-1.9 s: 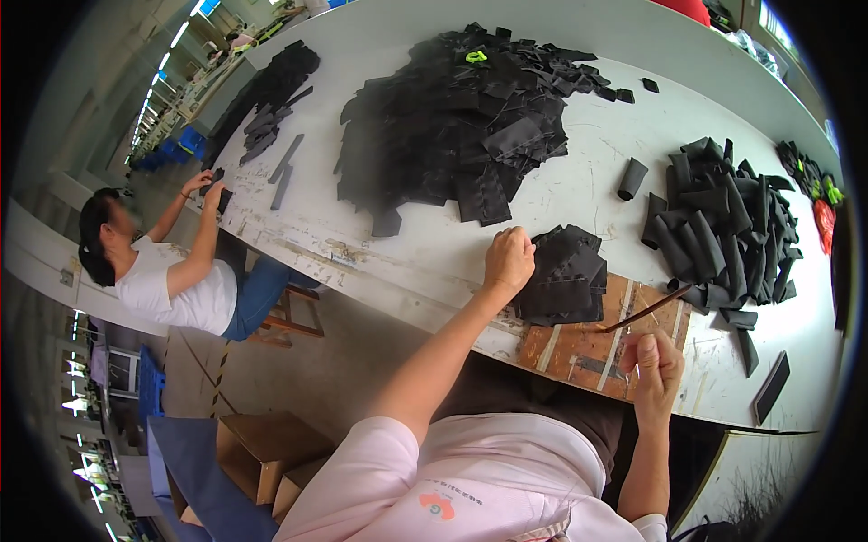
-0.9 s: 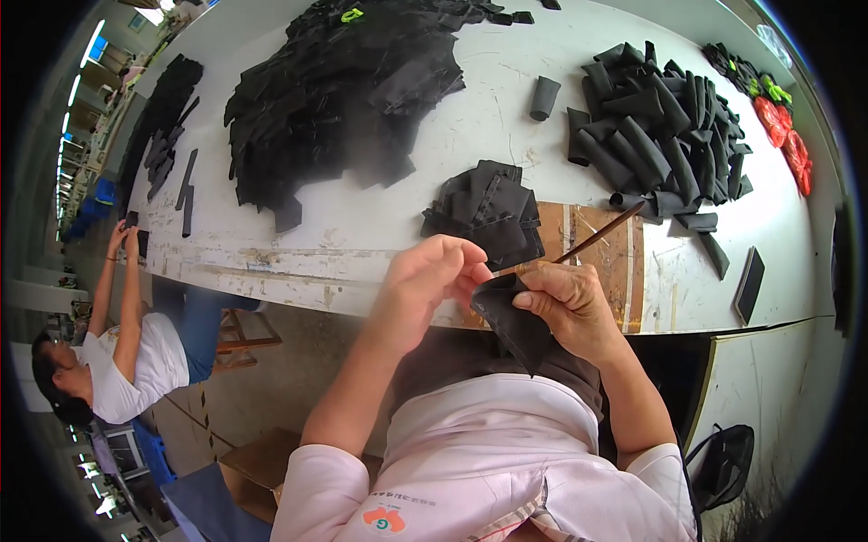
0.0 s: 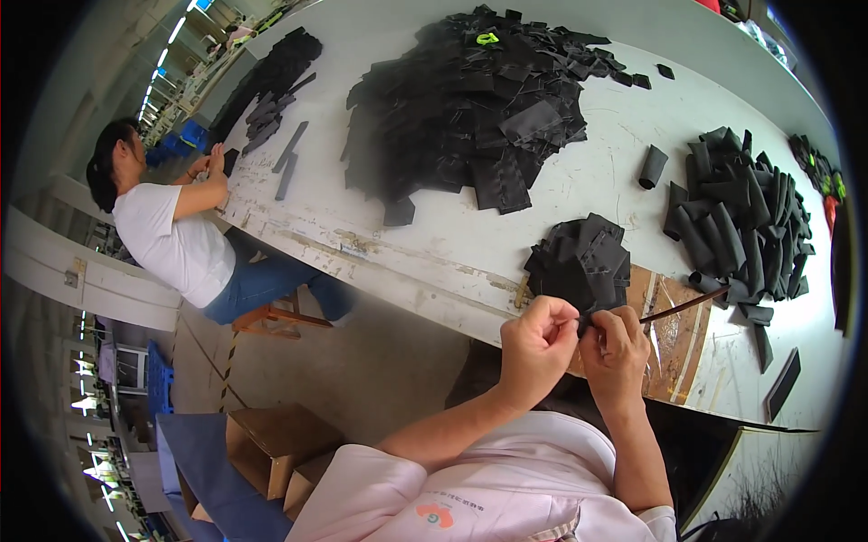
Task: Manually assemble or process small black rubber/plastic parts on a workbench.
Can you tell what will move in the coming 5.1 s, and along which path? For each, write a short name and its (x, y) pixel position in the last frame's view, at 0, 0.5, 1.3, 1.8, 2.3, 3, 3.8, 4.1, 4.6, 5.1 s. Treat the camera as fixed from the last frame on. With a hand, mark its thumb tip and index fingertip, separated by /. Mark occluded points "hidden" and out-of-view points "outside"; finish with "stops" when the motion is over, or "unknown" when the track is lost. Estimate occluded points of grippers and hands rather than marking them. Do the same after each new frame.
black fabric sleeve: (585, 325) (587, 326) (627, 326) (713, 304) (672, 268) (658, 297) (663, 294) (676, 306) (688, 299) (661, 299)
left hand: (572, 319)/(571, 313) (575, 322)/(578, 311) (617, 340)/(622, 326) (699, 286)/(733, 259) (653, 251)/(674, 243) (650, 279)/(673, 272) (675, 292)/(676, 284) (686, 322)/(684, 311) (696, 306)/(694, 293) (663, 272)/(664, 270)
right hand: (596, 329)/(597, 323) (600, 326)/(598, 331) (631, 336)/(637, 335) (733, 283)/(717, 308) (694, 263)/(680, 288) (684, 278)/(670, 304) (643, 330)/(667, 326) (651, 327)/(657, 327) (658, 325)/(658, 321) (650, 325)/(667, 330)

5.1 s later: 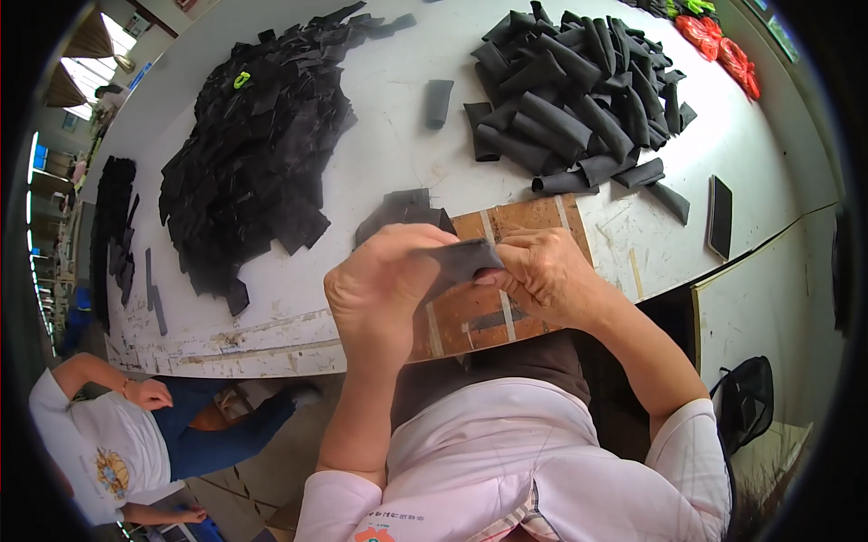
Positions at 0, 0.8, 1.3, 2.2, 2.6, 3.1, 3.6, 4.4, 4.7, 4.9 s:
black fabric sleeve: hidden (422, 284) (391, 278) (434, 329) (432, 338) (441, 319) (442, 316) (459, 287) (456, 284) (451, 289)
left hand: (420, 252)/(427, 243) (370, 294)/(373, 279) (308, 300)/(309, 292) (404, 344)/(411, 341) (416, 338)/(419, 332) (424, 325)/(416, 326) (435, 325)/(432, 313) (444, 322)/(430, 290) (435, 313)/(428, 299) (425, 310)/(417, 305)
right hand: (479, 287)/(507, 276) (454, 321)/(466, 309) (408, 289)/(415, 247) (453, 331)/(444, 322) (450, 348)/(443, 326) (452, 317)/(447, 316) (460, 314)/(450, 308) (478, 252)/(470, 256) (477, 249)/(474, 252) (471, 257)/(465, 256)

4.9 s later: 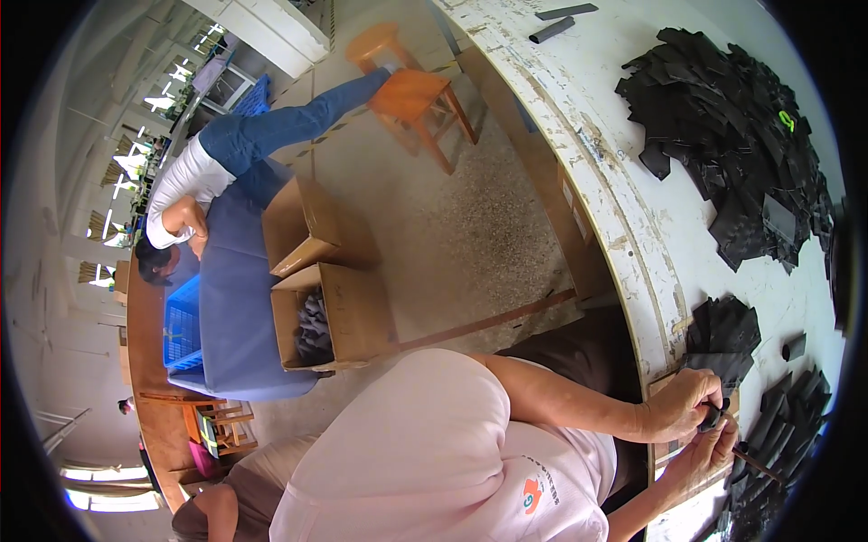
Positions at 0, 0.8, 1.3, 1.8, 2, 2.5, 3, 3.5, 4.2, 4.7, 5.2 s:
black fabric sleeve: (711, 416) (703, 460) (700, 460) (701, 490) (764, 471) (770, 426) (760, 448) (756, 443) (760, 437) hidden hidden
black fabric sleeve: hidden hidden hidden hidden hidden hidden hidden hidden hidden (716, 354) (715, 423)
left hand: (705, 404)/(714, 400) (708, 455)/(721, 449) (707, 451)/(717, 446) (717, 474)/(728, 470) (781, 459)/(789, 454) (771, 408)/(778, 415) (763, 452)/(771, 448) (753, 472)/(761, 462) (791, 420)/(787, 426) (715, 351)/(726, 330) (707, 409)/(714, 410)
right hand: (724, 423)/(721, 416) (713, 450)/(717, 418) (705, 464)/(713, 428) (719, 486)/(704, 489) (779, 474)/(761, 478) (776, 436)/(752, 442) (761, 453)/(748, 453) (724, 451)/(732, 460) (722, 449)/(729, 463) (767, 489)/(753, 464) (683, 424)/(698, 415)

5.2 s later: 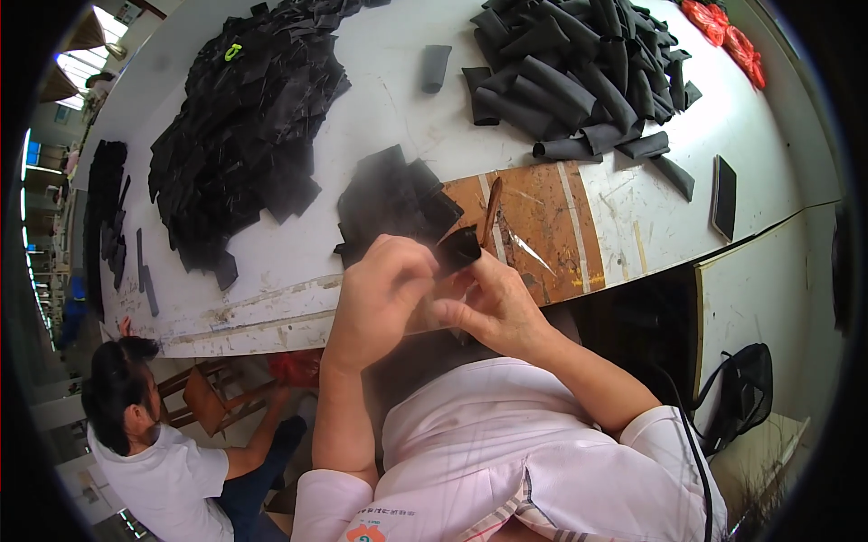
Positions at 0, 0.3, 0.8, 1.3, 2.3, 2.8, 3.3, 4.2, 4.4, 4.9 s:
black fabric sleeve: (456, 252) (463, 305) (455, 287) (448, 285) (457, 286) (486, 313) (477, 290) (454, 177) (466, 201) (482, 200)
left hand: (423, 279)/(424, 271) (429, 310)/(424, 304) (422, 281)/(423, 272) (431, 295)/(430, 293) (454, 280)/(451, 268) (468, 313)/(474, 281) (463, 265)/(466, 258) (416, 172)/(408, 170) (438, 208)/(455, 183) (471, 208)/(463, 170)
right hand: (434, 317)/(448, 270) (451, 323)/(451, 310) (478, 304)/(476, 290) (461, 333)/(474, 281) (476, 275)/(478, 280) (490, 269)/(484, 277) (491, 263)/(502, 258) (479, 151)/(482, 198) (494, 177)/(495, 215) (495, 177)/(483, 210)

